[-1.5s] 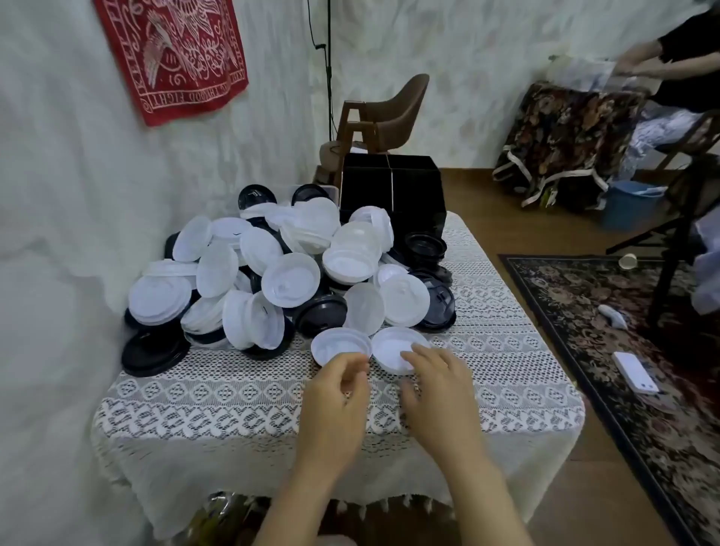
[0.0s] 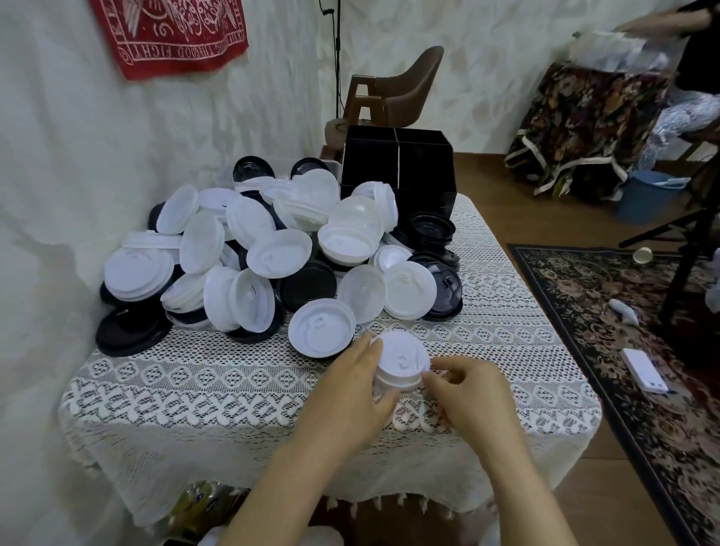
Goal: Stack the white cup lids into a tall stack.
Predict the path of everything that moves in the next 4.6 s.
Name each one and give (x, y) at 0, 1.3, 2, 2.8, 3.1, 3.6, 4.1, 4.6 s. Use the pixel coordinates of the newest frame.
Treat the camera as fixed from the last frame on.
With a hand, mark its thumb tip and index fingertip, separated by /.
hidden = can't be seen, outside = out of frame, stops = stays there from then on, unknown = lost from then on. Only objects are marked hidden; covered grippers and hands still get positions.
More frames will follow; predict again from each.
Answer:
white cup lid: (322, 328) (323, 323) (322, 328) (326, 301) (364, 349) (426, 341) (386, 350) (378, 356)
left hand: (401, 374)/(379, 318) (330, 345)/(327, 342) (327, 346)/(327, 356) (300, 295)/(303, 295) (336, 310)/(350, 306) (373, 356)/(380, 316) (372, 378)/(378, 316) (395, 377)/(379, 318)
right hand: (425, 369)/(425, 353) (381, 376)/(392, 335) (382, 376)/(390, 335) (380, 355)/(394, 299) (352, 400)/(372, 301) (403, 358)/(428, 310) (363, 368)/(383, 318) (390, 347)/(381, 319)

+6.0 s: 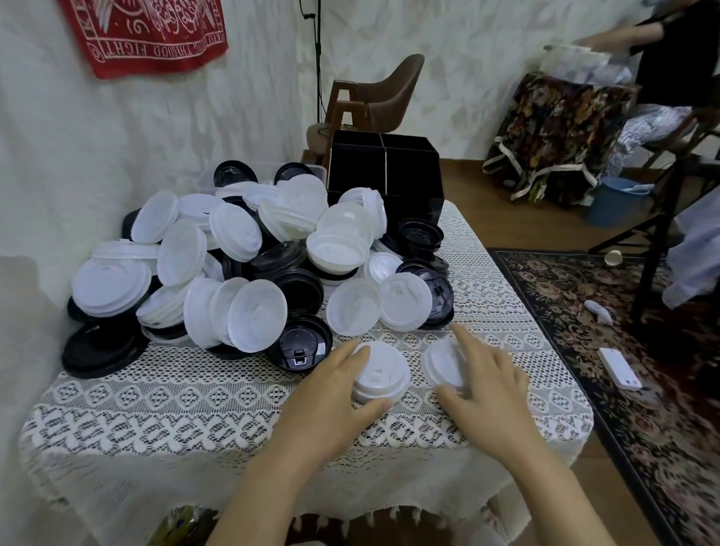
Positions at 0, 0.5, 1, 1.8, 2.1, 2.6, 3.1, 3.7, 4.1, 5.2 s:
white cup lid: (449, 362) (451, 363) (451, 351) (383, 372) (381, 375) (381, 375) (381, 375) hidden hidden hidden
white cup lid: (257, 315) (257, 315) (257, 315) (257, 315) (253, 310) (263, 288) (340, 341) (394, 354) (376, 356) (384, 373)
left hand: (391, 392)/(368, 330) (393, 394)/(369, 331) (400, 403)/(378, 330) (380, 398)/(374, 328) (316, 335)/(304, 313) (261, 300)/(271, 304) (304, 300)/(327, 302) (413, 385)/(377, 307) (391, 387)/(363, 308) (398, 405)/(379, 330)
right hand: (434, 377)/(454, 315) (430, 372)/(477, 317) (429, 377)/(455, 318) (375, 400)/(372, 338) (379, 399)/(372, 341) (378, 401)/(373, 344) (375, 402)/(373, 344) (379, 405)/(375, 343) (375, 406)/(383, 336) (394, 400)/(395, 342)

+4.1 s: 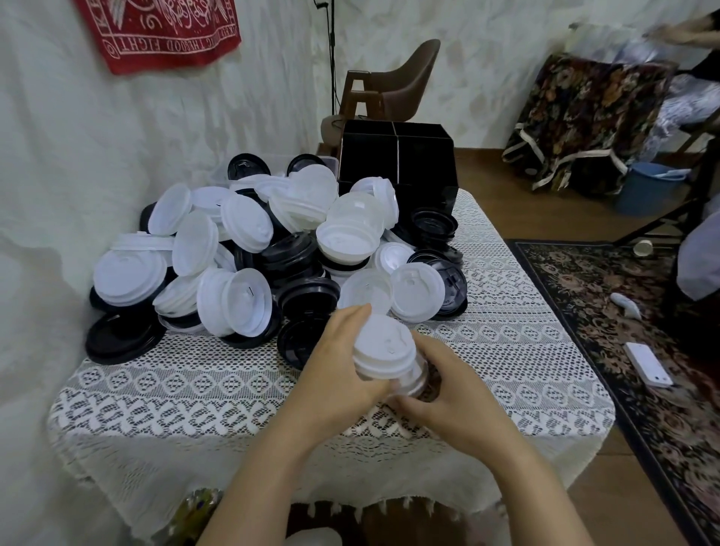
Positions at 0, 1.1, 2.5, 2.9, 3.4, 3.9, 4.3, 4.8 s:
white cup lid: (385, 346) (394, 364) (393, 365) (393, 365) (393, 365) (393, 365) hidden hidden
white cup lid: (416, 292) (416, 292) (456, 321) (466, 363) (464, 361) (457, 344) (399, 356) (390, 363)
left hand: (400, 378)/(373, 298) (408, 395)/(389, 320) (400, 390)/(383, 320) (400, 389)/(383, 321) (399, 391)/(383, 321) (401, 392)/(383, 321) (399, 396)/(377, 309) (381, 386)/(379, 319)
right hand: (385, 396)/(392, 327) (403, 390)/(405, 333) (447, 352)/(457, 281) (439, 368)/(476, 310) (447, 383)/(470, 308) (437, 367)/(461, 300) (390, 386)/(388, 324) (375, 395)/(378, 326)

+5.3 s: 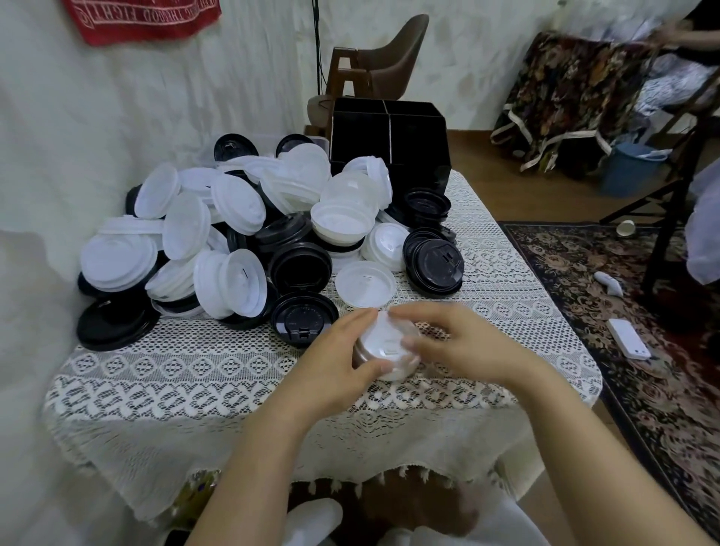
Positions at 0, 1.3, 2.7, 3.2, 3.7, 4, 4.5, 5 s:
white cup lid: (366, 285) (461, 334) (388, 342) (388, 342) (388, 342) (388, 342) hidden hidden
white cup lid: (243, 283) (243, 283) (242, 283) (252, 267) (304, 273) (364, 304) (403, 317) (388, 336)
left hand: (391, 359)/(375, 297) (391, 362)/(376, 298) (234, 301)/(211, 298) (211, 265)/(214, 261) (288, 272)/(267, 255) (340, 285)/(343, 270) (334, 277)/(342, 261) (251, 326)/(236, 297)
right hand: (393, 342)/(383, 304) (443, 362)/(452, 300) (384, 368)/(376, 305) (379, 375)/(376, 307) (378, 374)/(378, 301) (379, 360)/(409, 252) (398, 344)/(407, 284) (387, 361)/(390, 307)

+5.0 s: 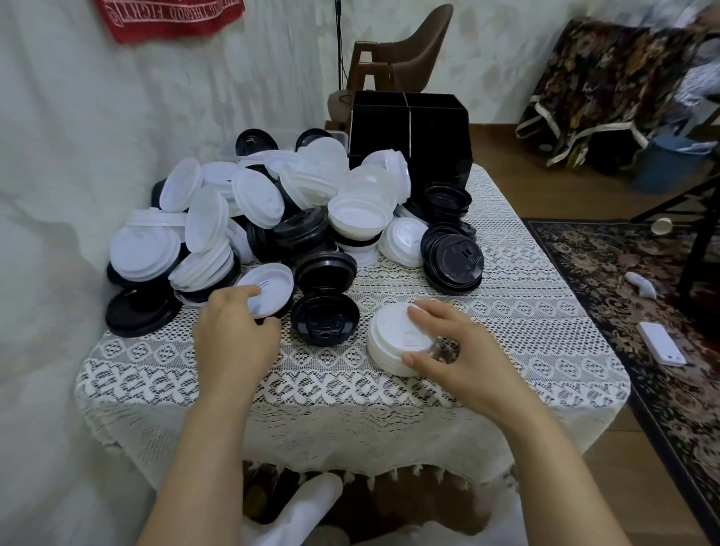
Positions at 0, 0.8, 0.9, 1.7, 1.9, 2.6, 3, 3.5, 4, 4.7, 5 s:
white cup lid: (266, 289) (267, 257) (286, 271) (383, 293) (403, 315) (410, 327) (411, 326) (397, 316) (377, 309) stops
white cup lid: (405, 241) (405, 241) (405, 241) (405, 241) (405, 241) (405, 241) (405, 241) (405, 241) (399, 246) (466, 322) (456, 336)
left hand: (268, 317)/(254, 289) (237, 249)/(243, 237) (242, 248)/(255, 229) (406, 326)/(363, 249) (416, 346)/(398, 275) (419, 352)/(408, 285) (424, 345)/(404, 281) (415, 345)/(380, 276) (393, 335)/(354, 268) stops
right hand: (402, 356)/(406, 302) (402, 357)/(406, 302) (402, 355)/(406, 302) (405, 364)/(413, 286) (446, 350)/(443, 276) (414, 356)/(413, 308) (414, 358)/(414, 310) (404, 342)/(401, 297) (378, 251)/(382, 214) (461, 283)/(440, 297) (452, 311)/(444, 280)

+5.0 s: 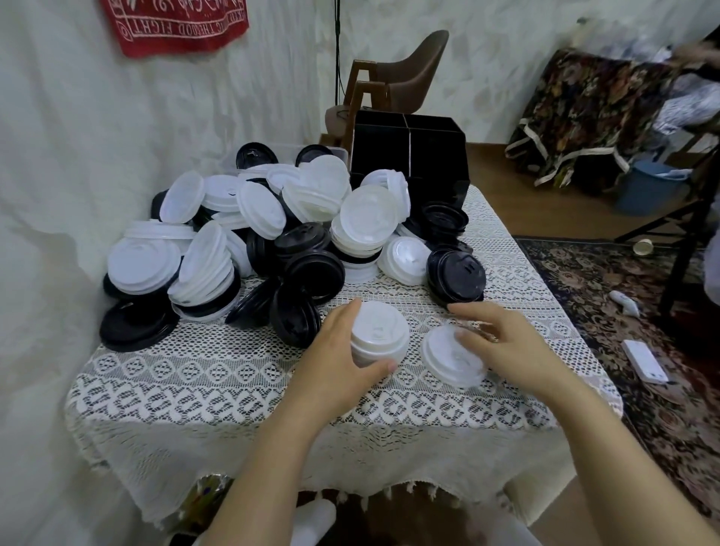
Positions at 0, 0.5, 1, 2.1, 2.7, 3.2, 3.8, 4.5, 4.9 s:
white cup lid: (454, 355) (390, 315) (378, 326) (381, 328) (381, 328) (381, 328) hidden hidden hidden
white cup lid: (406, 259) (406, 259) (406, 259) (398, 258) (458, 326) (458, 358) (381, 319) (379, 325) (379, 326)
left hand: (396, 358)/(358, 289) (401, 359)/(346, 278) (392, 360)/(355, 286) (396, 344)/(361, 287) (396, 342)/(361, 286) (397, 351)/(363, 289) (390, 363)/(351, 281) (372, 365)/(365, 293) (372, 366)/(368, 298)
right hand: (451, 330)/(443, 300) (384, 345)/(382, 282) (372, 350)/(366, 296) (399, 281)/(400, 227) (434, 358)/(452, 283) (442, 390)/(449, 324) (365, 347)/(372, 291) (360, 349)/(368, 302) (353, 349)/(370, 305)

